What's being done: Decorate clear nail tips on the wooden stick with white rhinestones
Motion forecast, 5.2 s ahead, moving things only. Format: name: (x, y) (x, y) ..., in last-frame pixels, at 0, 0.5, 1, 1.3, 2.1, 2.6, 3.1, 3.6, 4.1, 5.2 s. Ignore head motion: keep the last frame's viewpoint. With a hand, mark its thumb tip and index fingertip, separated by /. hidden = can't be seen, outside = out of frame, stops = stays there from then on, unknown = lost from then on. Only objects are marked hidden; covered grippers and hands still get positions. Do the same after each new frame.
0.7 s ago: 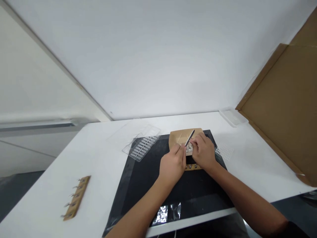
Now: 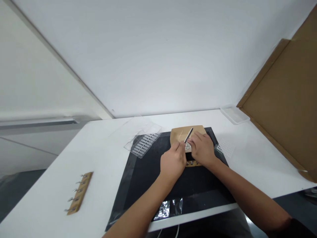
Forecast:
metal tweezers: (188, 136) (187, 135) (186, 135) (187, 135) (186, 135) (187, 135) (186, 131) (161, 131) (163, 133) hidden
clear nail tip: hidden hidden hidden hidden hidden hidden (188, 138) (198, 141) (193, 144) (193, 150)
left hand: (182, 146)/(184, 144) (182, 146)/(184, 143) (181, 146)/(183, 144) (182, 146)/(183, 144) (182, 145)/(183, 144) (182, 145)/(183, 145) (180, 142)/(181, 139) (160, 137)/(159, 139) (171, 139)/(168, 145) (193, 154)/(193, 147)
right hand: (190, 136)/(191, 142) (190, 135)/(191, 141) (189, 136)/(190, 141) (189, 136)/(190, 141) (189, 136)/(190, 141) (188, 136)/(189, 141) (191, 136)/(191, 141) (199, 140)/(202, 142) (195, 143)/(199, 147) (190, 154)/(199, 160)

